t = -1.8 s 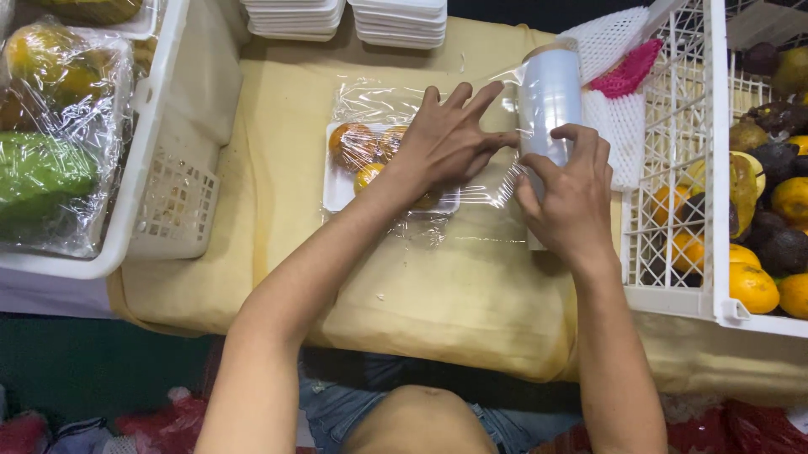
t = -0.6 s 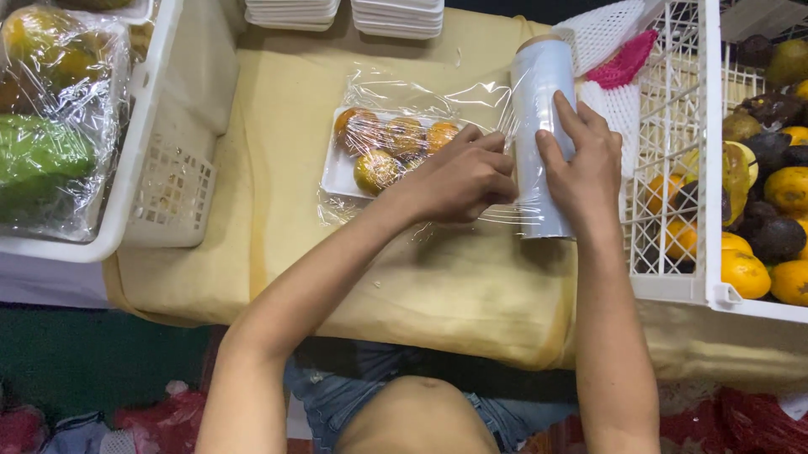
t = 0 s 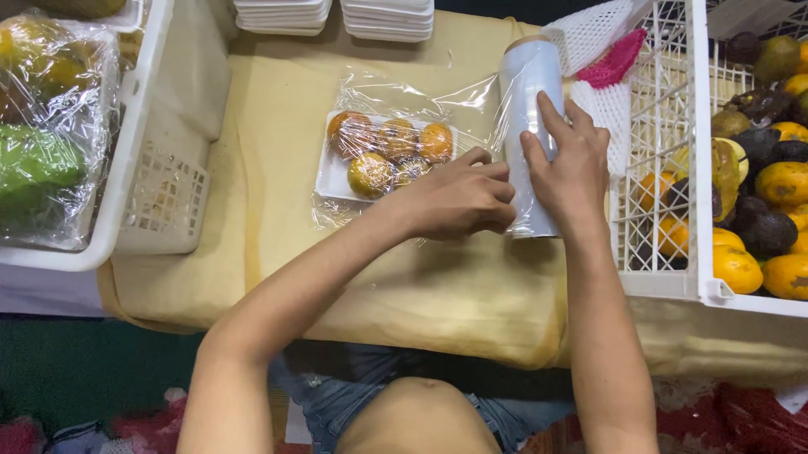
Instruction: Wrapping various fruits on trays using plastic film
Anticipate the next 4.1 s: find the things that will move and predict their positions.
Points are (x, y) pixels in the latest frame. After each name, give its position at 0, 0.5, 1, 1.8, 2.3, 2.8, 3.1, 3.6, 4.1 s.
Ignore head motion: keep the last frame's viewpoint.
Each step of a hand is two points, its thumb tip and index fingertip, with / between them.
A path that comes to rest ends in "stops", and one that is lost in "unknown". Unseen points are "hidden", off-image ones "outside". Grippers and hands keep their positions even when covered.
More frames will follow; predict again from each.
white foam tray of oranges with plastic film: (386, 156) (386, 156) (386, 156) (386, 156) (404, 152) stops
roll of plastic film: (533, 136) (541, 137) (547, 136) (546, 139) (546, 139) (549, 135) (572, 135) stops
left hand: (501, 231)/(491, 223) (512, 175)/(523, 160) (513, 93)/(515, 108) (524, 67)/(516, 85) (491, 29)/(498, 37) (500, 17)/(496, 5) (454, 52)/(443, 35) (460, 70)/(438, 87) (462, 58)/(449, 55)
right hand: (528, 136)/(541, 94) (537, 130)/(554, 86) (547, 134)/(557, 95) (546, 133)/(556, 94) (542, 134)/(553, 96) (557, 133)/(568, 104) (525, 146)/(536, 111) (467, 130)/(474, 129) (506, 117)/(505, 125)

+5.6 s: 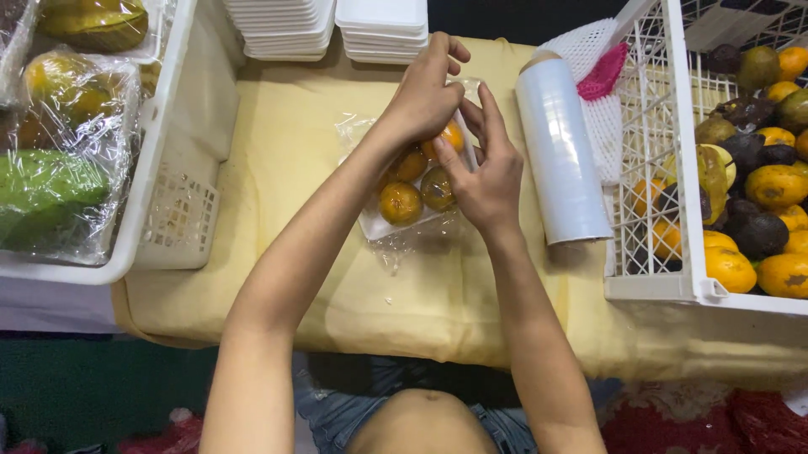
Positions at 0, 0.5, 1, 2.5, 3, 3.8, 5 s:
white foam tray of oranges with plastic film: (412, 178) (417, 180) (422, 186) (433, 203) (439, 195) (415, 137) (425, 182)
left hand: (452, 89)/(465, 60) (486, 88)/(469, 90) (394, 145)/(385, 127) (389, 150)/(404, 152) (411, 97)/(418, 86) (378, 128)/(365, 104) (423, 163)/(419, 138)
right hand: (439, 139)/(481, 84) (433, 161)/(480, 95) (465, 160)/(477, 125) (438, 158)/(446, 140) (429, 174)/(440, 114) (494, 135)/(525, 100) (476, 130)/(474, 136)

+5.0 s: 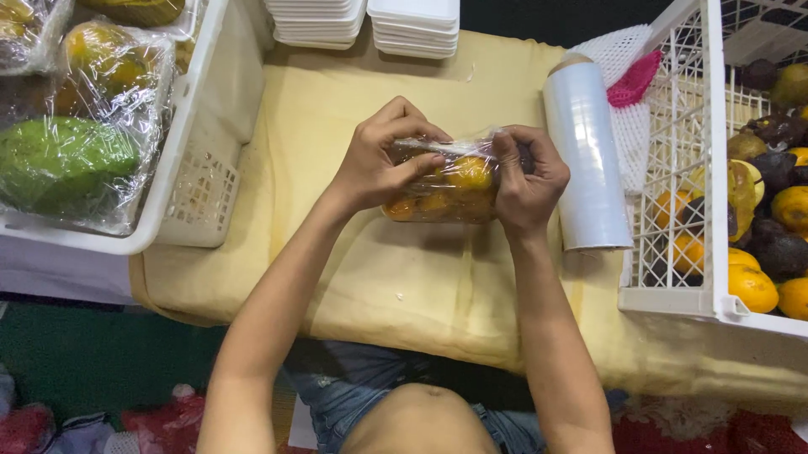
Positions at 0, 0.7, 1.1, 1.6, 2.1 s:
white foam tray of oranges with plastic film: (444, 180) (444, 184) (440, 185) (446, 184) (435, 143)
left hand: (445, 161)/(443, 135) (423, 163)/(428, 169) (435, 155)/(429, 168) (432, 175)/(448, 132) (332, 106)/(373, 92)
right hand: (501, 130)/(498, 137) (503, 155)/(487, 177) (465, 167)/(493, 175) (471, 179)/(472, 140) (504, 108)/(489, 104)

